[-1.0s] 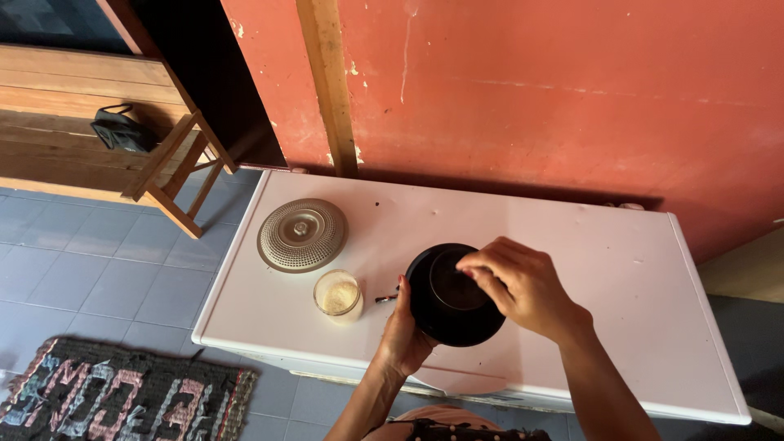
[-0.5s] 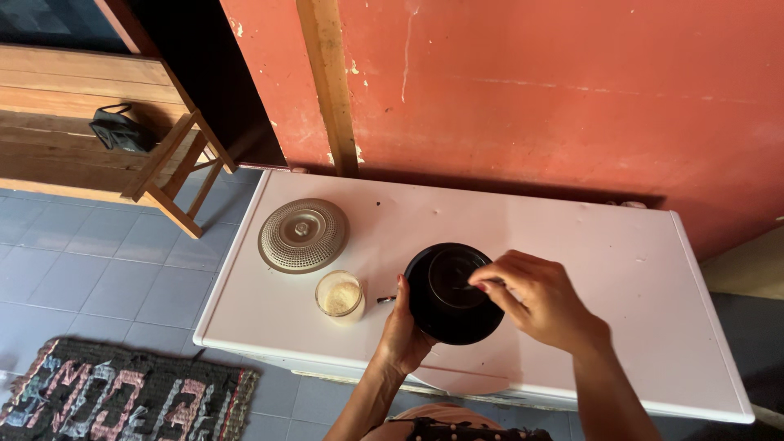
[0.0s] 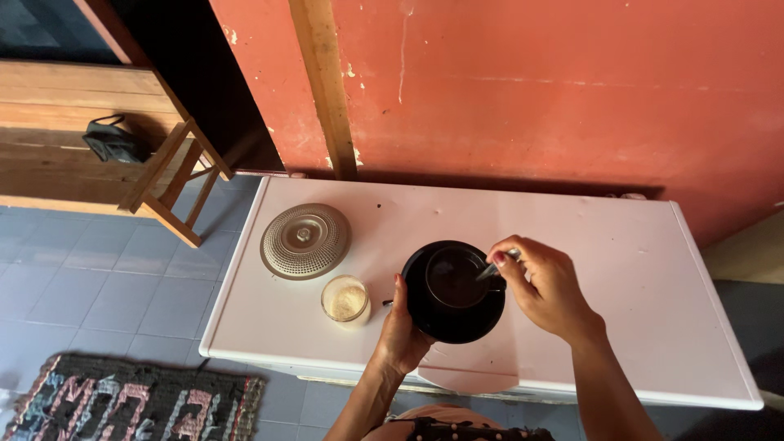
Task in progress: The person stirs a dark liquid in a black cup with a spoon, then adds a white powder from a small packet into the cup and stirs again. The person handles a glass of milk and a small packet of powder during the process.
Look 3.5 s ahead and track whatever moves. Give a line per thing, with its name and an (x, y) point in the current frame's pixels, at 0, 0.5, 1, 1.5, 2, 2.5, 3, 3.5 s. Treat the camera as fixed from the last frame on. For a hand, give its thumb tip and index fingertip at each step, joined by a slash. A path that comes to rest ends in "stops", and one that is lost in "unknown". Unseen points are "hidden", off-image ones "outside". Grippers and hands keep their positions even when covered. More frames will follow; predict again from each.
black cup with saucer: (454, 289) (440, 290) (428, 295) (458, 292) (481, 296) (471, 306) stops
metal spoon: (491, 269) (448, 265) (464, 280) (500, 301) (519, 302) (500, 310) (495, 320) (492, 316)
left hand: (395, 276)/(438, 274) (383, 273)/(429, 279) (374, 271)/(418, 276) (406, 272)/(446, 277) (432, 283)/(467, 283) (431, 300)/(452, 298) (440, 308)/(442, 307) (440, 308)/(437, 303)
right hand: (496, 256)/(492, 257) (457, 259)/(450, 255) (470, 275)/(464, 259) (511, 286)/(496, 275) (514, 294)/(504, 282) (494, 311)/(491, 294) (494, 318)/(490, 300) (494, 305)/(491, 301)

